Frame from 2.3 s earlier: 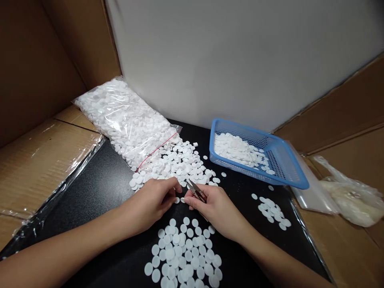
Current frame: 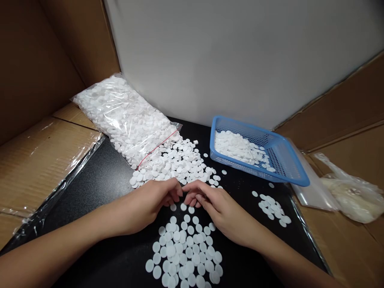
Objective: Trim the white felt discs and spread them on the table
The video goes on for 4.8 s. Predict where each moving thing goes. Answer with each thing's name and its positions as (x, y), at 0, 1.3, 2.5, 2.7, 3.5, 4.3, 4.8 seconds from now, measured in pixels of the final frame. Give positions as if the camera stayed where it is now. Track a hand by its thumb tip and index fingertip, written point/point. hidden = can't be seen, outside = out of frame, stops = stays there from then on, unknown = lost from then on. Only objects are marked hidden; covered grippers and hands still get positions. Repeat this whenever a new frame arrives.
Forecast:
metal thread snips: hidden (207, 193) (202, 198) (201, 198) (196, 196) hidden hidden
left hand: (167, 202)/(181, 203) (161, 181)/(163, 190) (163, 186)/(172, 191) (159, 169)/(163, 172) (155, 194)/(156, 196) (151, 171)/(155, 173) (150, 198)/(155, 201)
right hand: (196, 197)/(182, 197) (193, 193)/(193, 197) (193, 196)/(188, 201) (200, 198)/(188, 204) (188, 193)/(186, 199) (206, 204)/(181, 196) (205, 227)/(181, 230)

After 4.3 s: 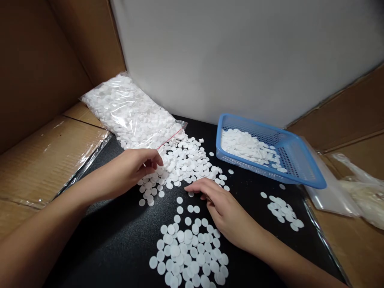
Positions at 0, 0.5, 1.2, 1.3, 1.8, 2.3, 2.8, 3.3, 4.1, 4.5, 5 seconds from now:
metal thread snips: hidden hidden hidden (188, 185) (206, 190) (207, 194) (208, 198) (209, 202) (217, 203) (217, 197) (216, 197)
left hand: (156, 168)/(159, 169) (155, 194)/(159, 198) (151, 195)/(162, 198) (150, 194)/(161, 199) (171, 201)/(180, 207) (168, 206)/(176, 201) (171, 208)/(175, 210) (181, 201)/(181, 208) (180, 191)/(181, 197) (184, 188)/(183, 198) (161, 185)/(164, 189)
right hand: (211, 202)/(185, 194) (210, 225)/(185, 227) (179, 189)/(179, 191) (178, 190)/(180, 191) (193, 193)/(198, 201) (186, 188)/(186, 191) (184, 183)/(183, 186) (202, 198)/(200, 204) (208, 200)/(207, 206) (207, 194)/(201, 197) (206, 192)/(199, 193)

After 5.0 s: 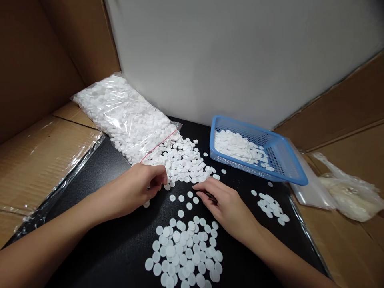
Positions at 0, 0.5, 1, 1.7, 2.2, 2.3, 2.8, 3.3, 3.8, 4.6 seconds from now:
metal thread snips: (211, 197) (206, 191) (201, 186) hidden hidden hidden hidden hidden (226, 198) (245, 225)
large handful of white felt discs: (185, 252) (185, 252) (185, 252) (185, 252) (185, 252) (185, 252) (185, 252) (185, 252) (185, 252) (177, 240)
left hand: (156, 186)/(160, 190) (160, 187)/(165, 190) (152, 180)/(155, 184) (165, 189)/(166, 192) (176, 192)/(170, 197) (179, 197)/(173, 205) (177, 189)/(175, 197) (173, 191)/(185, 198) (175, 198)/(190, 205) (178, 189)/(184, 194)
right hand: (201, 193)/(194, 193) (190, 179)/(187, 184) (190, 184)/(189, 190) (177, 188)/(176, 190) (192, 193)/(197, 199) (196, 189)/(199, 195) (208, 204)/(180, 196) (212, 205)/(188, 204) (221, 200)/(215, 196) outside/(145, 230)

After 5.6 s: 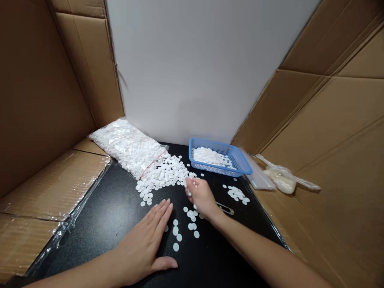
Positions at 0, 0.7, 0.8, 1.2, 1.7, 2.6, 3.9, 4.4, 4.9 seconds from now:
large handful of white felt discs: (193, 192) (216, 152) (213, 157) hidden hidden hidden hidden hidden hidden
small handful of white felt discs: hidden hidden (183, 222) (180, 221) (176, 220) (208, 153) hidden hidden hidden
left hand: (174, 266)/(174, 208) (197, 229)/(197, 235) (192, 207)/(194, 219) (168, 229)/(177, 210) (171, 197)/(168, 201) (185, 240)/(189, 203) outside unknown
right hand: (185, 176)/(184, 192) (207, 146)/(208, 142) (209, 147)/(210, 144) (215, 151)/(211, 157) (163, 224)/(169, 211) (193, 155)/(194, 150) (180, 204)/(178, 197) (198, 150)/(199, 147) (151, 182)/(152, 172)

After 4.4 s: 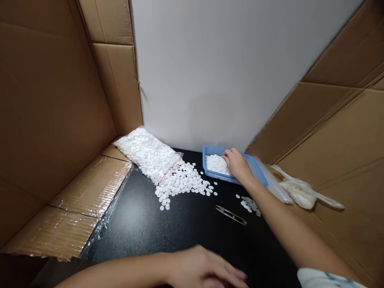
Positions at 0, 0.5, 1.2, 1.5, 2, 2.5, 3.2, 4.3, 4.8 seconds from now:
right hand: (214, 157)/(214, 153) (169, 185)/(169, 176) (188, 209)/(180, 202) (198, 193)/(193, 188) (190, 202)/(191, 204) (217, 194)/(215, 197) (211, 218)/(211, 220) (204, 210)/(204, 214) (198, 220)/(200, 223)

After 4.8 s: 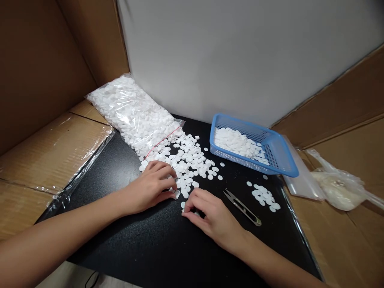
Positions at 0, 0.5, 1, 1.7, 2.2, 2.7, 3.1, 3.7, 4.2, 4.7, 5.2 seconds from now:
metal thread snips: (242, 207) (242, 207) (242, 207) (242, 207) (242, 207) (242, 207) (242, 207) (242, 207) (242, 207) (242, 207) (242, 187)
white felt disc: hidden hidden hidden hidden hidden hidden hidden hidden (194, 196) (212, 191) (212, 185)
left hand: (176, 192)/(175, 192) (177, 193)/(176, 198) (174, 199)/(176, 204) (178, 211)/(173, 213) (176, 196)/(174, 195) (179, 197)/(176, 198) (174, 191)/(174, 195) (170, 184)/(176, 193) (199, 202)/(198, 191) (223, 195)/(213, 188) (220, 185)/(209, 188)
right hand: (184, 211)/(186, 216) (189, 203)/(182, 204) (198, 200)/(194, 208) (188, 196)/(188, 198) (192, 195)/(191, 199) (187, 198)/(189, 199) (197, 199)/(194, 204) (188, 193)/(189, 195) (197, 193)/(196, 198) (241, 183)/(245, 179) (238, 189)/(232, 189)

